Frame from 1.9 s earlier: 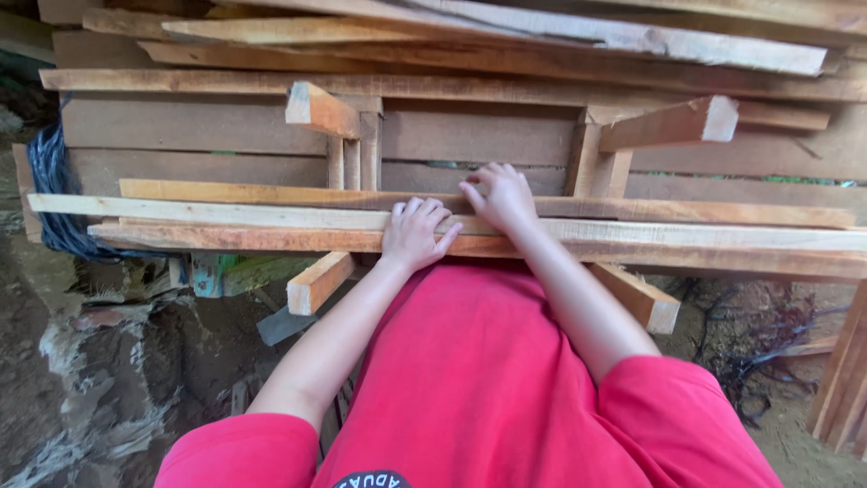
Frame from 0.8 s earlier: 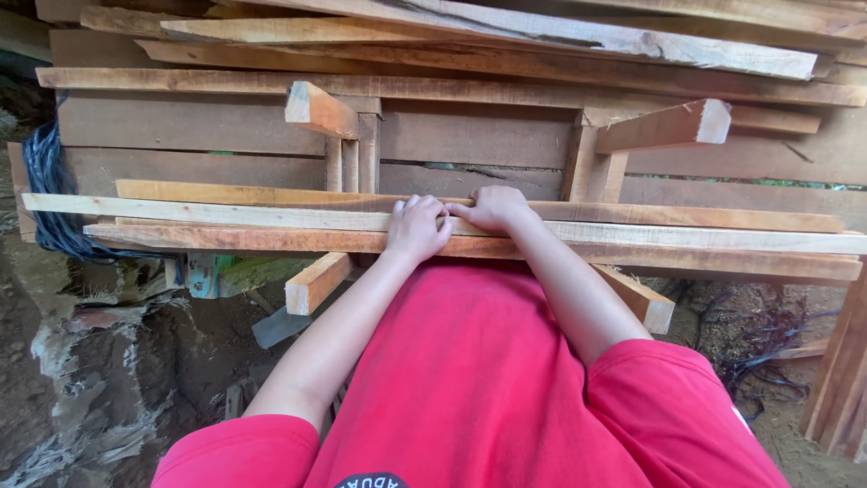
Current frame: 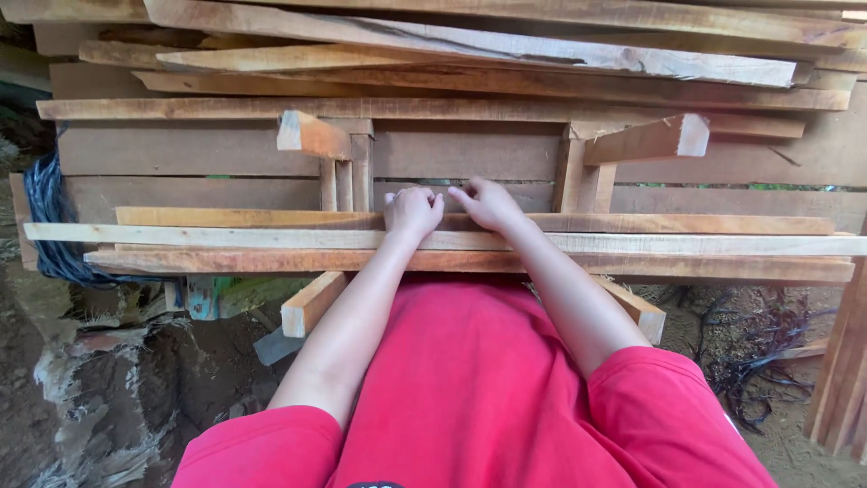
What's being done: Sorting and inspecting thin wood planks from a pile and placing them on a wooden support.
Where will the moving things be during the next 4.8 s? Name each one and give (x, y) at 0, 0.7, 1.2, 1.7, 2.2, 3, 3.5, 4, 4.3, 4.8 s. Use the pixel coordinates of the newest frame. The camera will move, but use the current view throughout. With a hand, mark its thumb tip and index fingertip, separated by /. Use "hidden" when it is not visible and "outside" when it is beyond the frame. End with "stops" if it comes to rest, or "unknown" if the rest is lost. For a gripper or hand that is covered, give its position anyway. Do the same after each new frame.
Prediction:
long pale plank with dark knot: hidden hidden hidden outside outside outside outside outside (485, 28) (469, 186)
left hand: (441, 196)/(434, 205) outside outside outside outside outside outside outside (450, 19)/(393, 42) (443, 193)/(419, 162)
right hand: (453, 191)/(466, 195) outside outside outside outside outside outside outside (522, 60)/(564, 60) (510, 199)/(529, 164)

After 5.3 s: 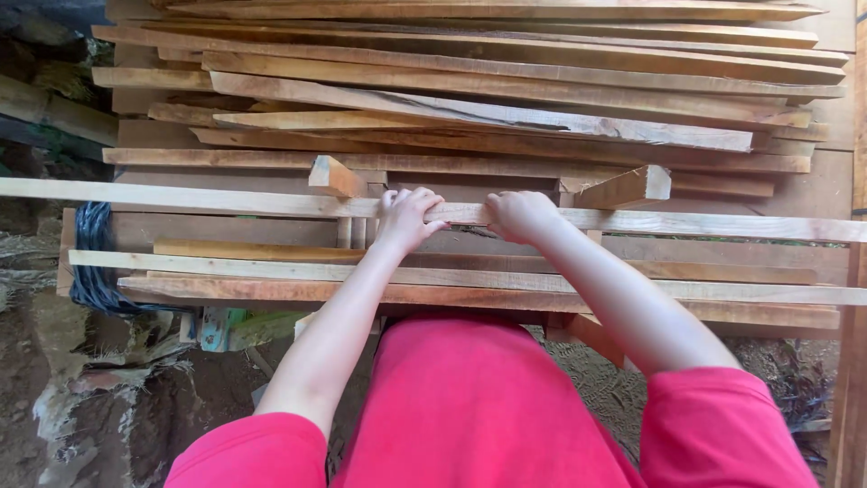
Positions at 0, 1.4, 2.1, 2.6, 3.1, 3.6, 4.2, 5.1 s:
long pale plank with dark knot: (463, 213) (455, 245) (457, 253) (459, 258) (459, 261) (457, 258) stops
left hand: (443, 227)/(442, 203) (433, 243)/(429, 235) (434, 248)/(423, 251) (437, 241)/(425, 253) (443, 239)/(428, 255) (442, 237)/(430, 252) (436, 249)/(429, 254) (439, 267)/(429, 249)
right hand: (494, 231)/(496, 209) (474, 240)/(480, 239) (475, 259)/(486, 249) (469, 268)/(479, 247) (474, 271)/(481, 252) (465, 269)/(478, 254) (464, 265)/(471, 251) (468, 259)/(473, 253)

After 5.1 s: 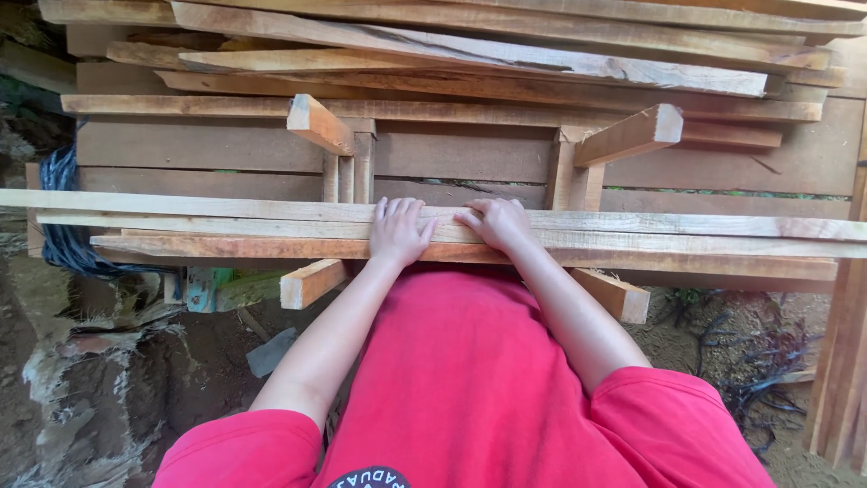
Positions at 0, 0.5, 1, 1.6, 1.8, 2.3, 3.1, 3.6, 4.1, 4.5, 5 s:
left hand: (431, 223)/(420, 204) (427, 220)/(421, 204) (427, 221)/(419, 206) (427, 221)/(421, 206) (427, 221)/(420, 207) (427, 220)/(419, 207) (428, 219)/(422, 205) (430, 220)/(423, 205) (428, 214)/(421, 211) (426, 198)/(423, 208) outside/(433, 12)
right hand: (461, 214)/(466, 208) (443, 218)/(449, 210) (441, 217)/(451, 210) (442, 218)/(447, 211) (441, 219)/(448, 211) (444, 219)/(448, 210) (444, 218)/(450, 206) (447, 215)/(451, 207) (449, 212)/(455, 213) (448, 199)/(458, 209) outside

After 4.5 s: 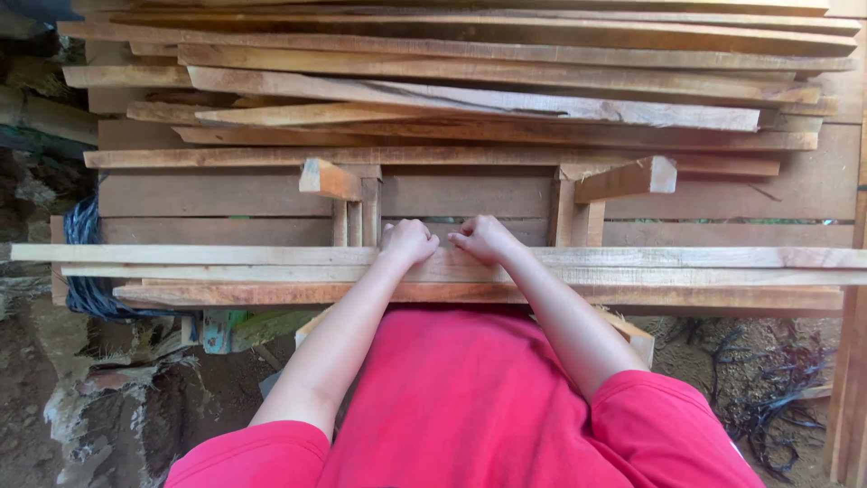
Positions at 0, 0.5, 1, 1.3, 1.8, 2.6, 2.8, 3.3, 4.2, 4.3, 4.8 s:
straight pale plank: hidden hidden outside outside outside (462, 210) (459, 213) (459, 213) (459, 226) (456, 240) (462, 248)
left hand: (432, 238)/(430, 247) (437, 60)/(435, 70) outside outside outside (410, 225)/(404, 201) (413, 224)/(408, 202) (421, 225)/(418, 203) (433, 231)/(430, 226) (429, 238)/(428, 238) (437, 251)/(425, 245)
right hand: (454, 241)/(464, 250) (509, 34)/(513, 41) outside outside outside (511, 231)/(516, 195) (505, 237)/(510, 202) (499, 227)/(500, 207) (470, 226)/(488, 225) (470, 234)/(490, 238) (472, 254)/(496, 244)

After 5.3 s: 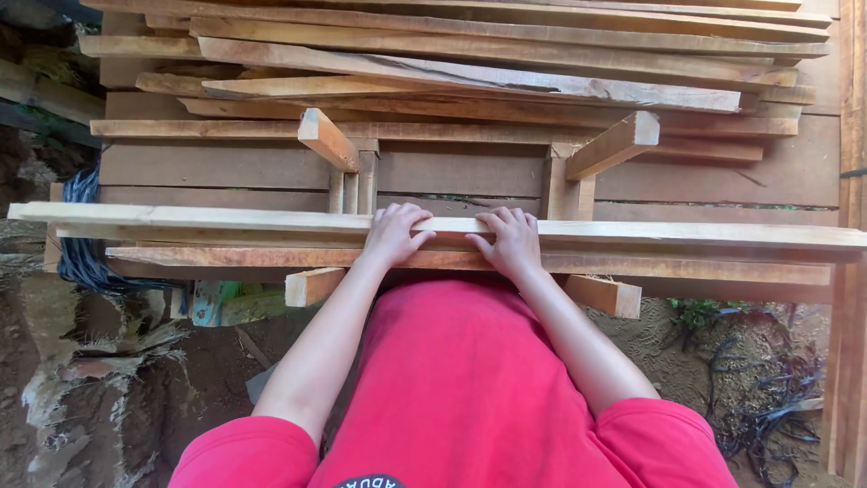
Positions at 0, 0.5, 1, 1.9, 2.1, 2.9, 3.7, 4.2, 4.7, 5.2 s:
straight pale plank: (455, 225) (455, 239) (454, 243) (446, 241) (447, 241) (446, 242) (443, 242) (444, 241) (450, 235) (451, 242)
left hand: (430, 235)/(431, 217) (429, 245)/(430, 229) (431, 249)/(428, 231) (426, 275)/(426, 231) (426, 271)/(426, 230) (427, 274)/(430, 229) (444, 271)/(436, 230) (437, 249)/(434, 239) (441, 245)/(438, 227) (444, 257)/(433, 234)
right hand: (470, 239)/(478, 218) (472, 250)/(477, 231) (473, 247)/(476, 234) (455, 229)/(469, 213) (440, 210)/(460, 224) (442, 222)/(460, 217) (451, 223)/(451, 212) (453, 249)/(457, 241) (455, 248)/(452, 228) (459, 249)/(462, 233)

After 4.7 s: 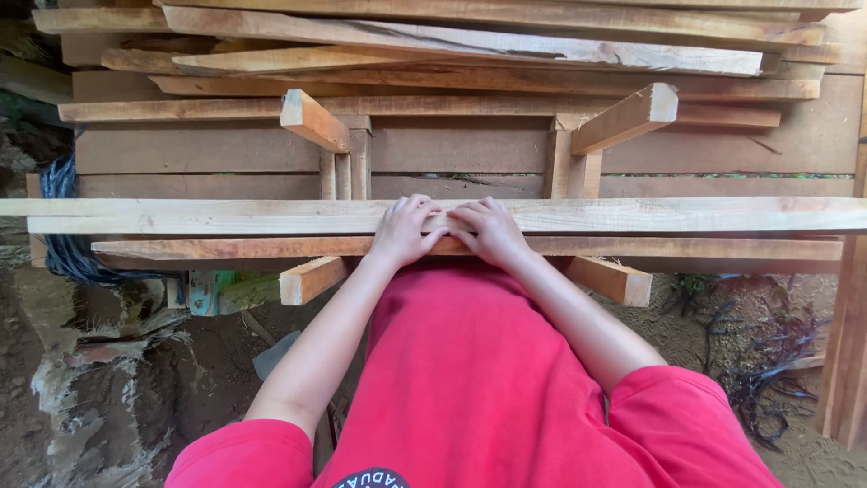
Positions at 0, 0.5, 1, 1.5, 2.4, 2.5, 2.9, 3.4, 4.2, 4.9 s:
left hand: (441, 232)/(438, 213) (445, 243)/(433, 219) (447, 239)/(432, 220) (441, 239)/(433, 222) (442, 250)/(436, 213) (442, 251)/(436, 205) (439, 247)/(433, 218) (429, 260)/(432, 213) (450, 211)/(429, 196) (441, 170)/(430, 185)
right hand: (456, 235)/(453, 214) (461, 235)/(463, 219) (460, 231)/(468, 218) (457, 233)/(469, 224) (456, 239)/(455, 219) (455, 239)/(451, 216) (447, 226)/(449, 219) (440, 208)/(455, 205) (455, 214)/(463, 208) (457, 146)/(460, 151)

